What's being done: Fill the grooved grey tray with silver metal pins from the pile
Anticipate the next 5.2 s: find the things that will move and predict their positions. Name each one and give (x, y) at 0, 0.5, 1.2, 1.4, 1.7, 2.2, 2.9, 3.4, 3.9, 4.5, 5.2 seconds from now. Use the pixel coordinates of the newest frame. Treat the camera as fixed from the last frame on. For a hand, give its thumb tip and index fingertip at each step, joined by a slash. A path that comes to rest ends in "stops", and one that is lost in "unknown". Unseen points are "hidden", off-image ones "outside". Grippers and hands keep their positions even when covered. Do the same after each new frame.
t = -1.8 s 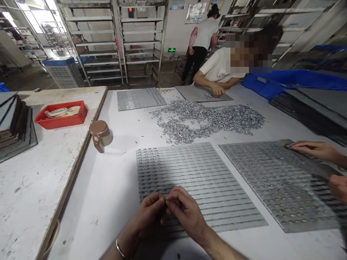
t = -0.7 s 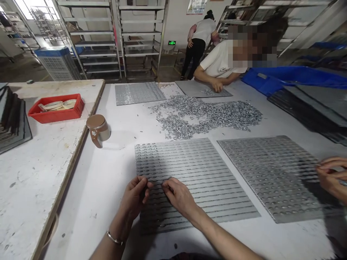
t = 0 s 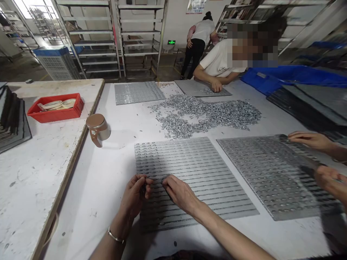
handful of silver metal pins: (143, 190) (143, 190) (149, 191) (151, 191) (144, 187) (146, 191) hidden hidden (140, 186) (143, 190) (152, 192)
silver metal pin: hidden hidden (165, 192) (173, 180) (165, 189) hidden hidden hidden hidden hidden hidden
silver metal pin: hidden hidden hidden hidden hidden hidden hidden (181, 213) (169, 198) (166, 193) hidden
left hand: (147, 176)/(146, 177) (149, 177)/(149, 176) (166, 191)/(163, 195) (153, 181)/(155, 178) (146, 175)/(146, 177) (150, 181)/(151, 178) (174, 199)/(185, 218) (181, 208)/(178, 224) (143, 177)/(142, 173) (145, 180)/(145, 175) (152, 182)/(156, 181)
right hand: (168, 184)/(164, 187) (166, 184)/(162, 190) (166, 190)/(166, 192) (174, 179)/(171, 181) (166, 190)/(166, 193) (167, 185)/(172, 188) (181, 227)/(181, 234) (181, 214)/(183, 219) (172, 197)/(172, 202) (168, 192)/(168, 194) (173, 189)/(165, 182)

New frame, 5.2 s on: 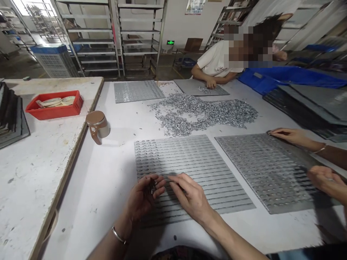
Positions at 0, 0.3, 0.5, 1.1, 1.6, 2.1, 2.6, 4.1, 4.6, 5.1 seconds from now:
handful of silver metal pins: (151, 188) (161, 195) (162, 197) (151, 191) (142, 186) (149, 185) (160, 193) (159, 189) (153, 195) (150, 193)
left hand: (152, 178)/(155, 177) (159, 183)/(165, 181) (163, 185)/(167, 183) (170, 193)/(166, 203) (148, 175)/(147, 171) (147, 172)/(154, 175) (152, 176)/(166, 181) (149, 176)/(164, 182) (157, 179)/(157, 183) (167, 190)/(163, 201)
right hand: (173, 185)/(165, 178) (170, 193)/(163, 194) (172, 195)/(169, 199) (173, 196)/(171, 196) (171, 195)/(173, 202) (169, 193)/(171, 194) (167, 197)/(163, 199) (161, 199)/(157, 202) (175, 197)/(175, 204) (170, 197)/(167, 193)

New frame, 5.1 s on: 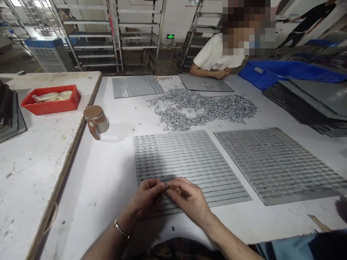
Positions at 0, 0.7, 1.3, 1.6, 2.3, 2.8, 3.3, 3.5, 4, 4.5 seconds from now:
handful of silver metal pins: (149, 185) (146, 183) (155, 184) (162, 183) (154, 183) (148, 182) (158, 185) (166, 186) (157, 186) (148, 187)
silver metal pin: (166, 187) (167, 199) hidden hidden hidden hidden hidden hidden hidden hidden
silver metal pin: hidden hidden hidden hidden (170, 190) (167, 202) hidden hidden hidden hidden
silver metal pin: hidden hidden hidden hidden hidden hidden hidden hidden (170, 189) (168, 209)
left hand: (166, 182)/(162, 193) (151, 170)/(152, 172) (151, 168)/(161, 173) (150, 170)/(166, 173) (170, 187)/(165, 195) (151, 170)/(152, 171) (155, 170)/(164, 176) (158, 174)/(172, 178) (172, 188)/(168, 196) (155, 172)/(154, 176)
right hand: (169, 190)/(166, 186) (171, 198)/(170, 205) (170, 192)/(174, 196) (166, 193)/(161, 192) (173, 189)/(173, 197) (172, 201)/(171, 206) (175, 191)/(171, 192) (169, 192)/(163, 194) (173, 189)/(171, 189) (173, 209)/(172, 216)

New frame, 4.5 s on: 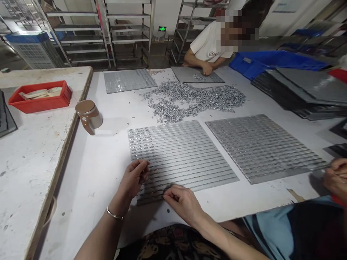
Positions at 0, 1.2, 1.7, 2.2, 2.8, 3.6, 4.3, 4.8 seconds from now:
handful of silver metal pins: (143, 175) (137, 142) (149, 119) (156, 102) (150, 105) (140, 126) (135, 126) (140, 128)
left hand: (148, 161)/(148, 165) (138, 134)/(137, 134) (151, 114)/(151, 113) (155, 101)/(159, 100) (151, 98)/(154, 99) (144, 117)/(143, 121) (139, 119)/(137, 119) (145, 121)/(143, 122)
right hand: (168, 194)/(167, 201) (166, 112)/(170, 109) (165, 94)/(165, 95) (160, 87)/(157, 89) (159, 93)/(157, 93) (154, 118)/(155, 119) (150, 127)/(148, 129) (149, 123)/(148, 124)

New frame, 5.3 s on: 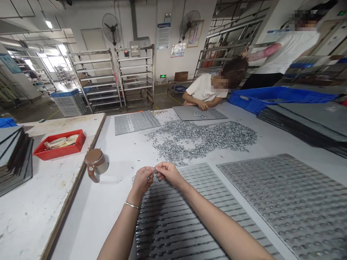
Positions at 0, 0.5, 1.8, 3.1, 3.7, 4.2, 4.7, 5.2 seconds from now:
silver metal pin: hidden hidden hidden hidden hidden (156, 167) (160, 171) (161, 182)
left hand: (155, 168)/(153, 172) (147, 165)/(146, 165) (146, 164)/(147, 166) (147, 164)/(148, 167) (152, 162)/(160, 170) (155, 165)/(158, 174) (155, 167)/(155, 171) (150, 165)/(149, 167)
right hand: (155, 168)/(155, 171) (160, 173)/(161, 177) (158, 171)/(157, 173) (161, 177)/(159, 181) (156, 173)/(154, 177) (158, 170)/(155, 167) (161, 170)/(162, 174) (163, 179)/(162, 181)

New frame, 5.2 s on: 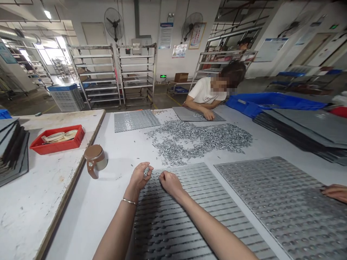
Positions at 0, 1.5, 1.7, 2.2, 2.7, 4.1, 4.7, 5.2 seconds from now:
handful of silver metal pins: (146, 171) (148, 173) (150, 175) (153, 178) (147, 173) (148, 173) (147, 173) (153, 176)
silver metal pin: hidden hidden hidden (160, 172) (162, 185) hidden hidden hidden
left hand: (150, 162)/(149, 164) (151, 165)/(150, 165) (154, 165)/(152, 168) (160, 169)/(156, 173) (152, 165)/(152, 165) (152, 162)/(150, 166) (151, 162)/(150, 165) (151, 159)/(160, 168)
right hand: (162, 177)/(161, 178) (163, 182)/(162, 183) (163, 177)/(163, 177) (161, 171)/(160, 175) (164, 184)/(164, 187) (165, 185)/(166, 189) (164, 183)/(164, 187) (161, 171)/(158, 173)

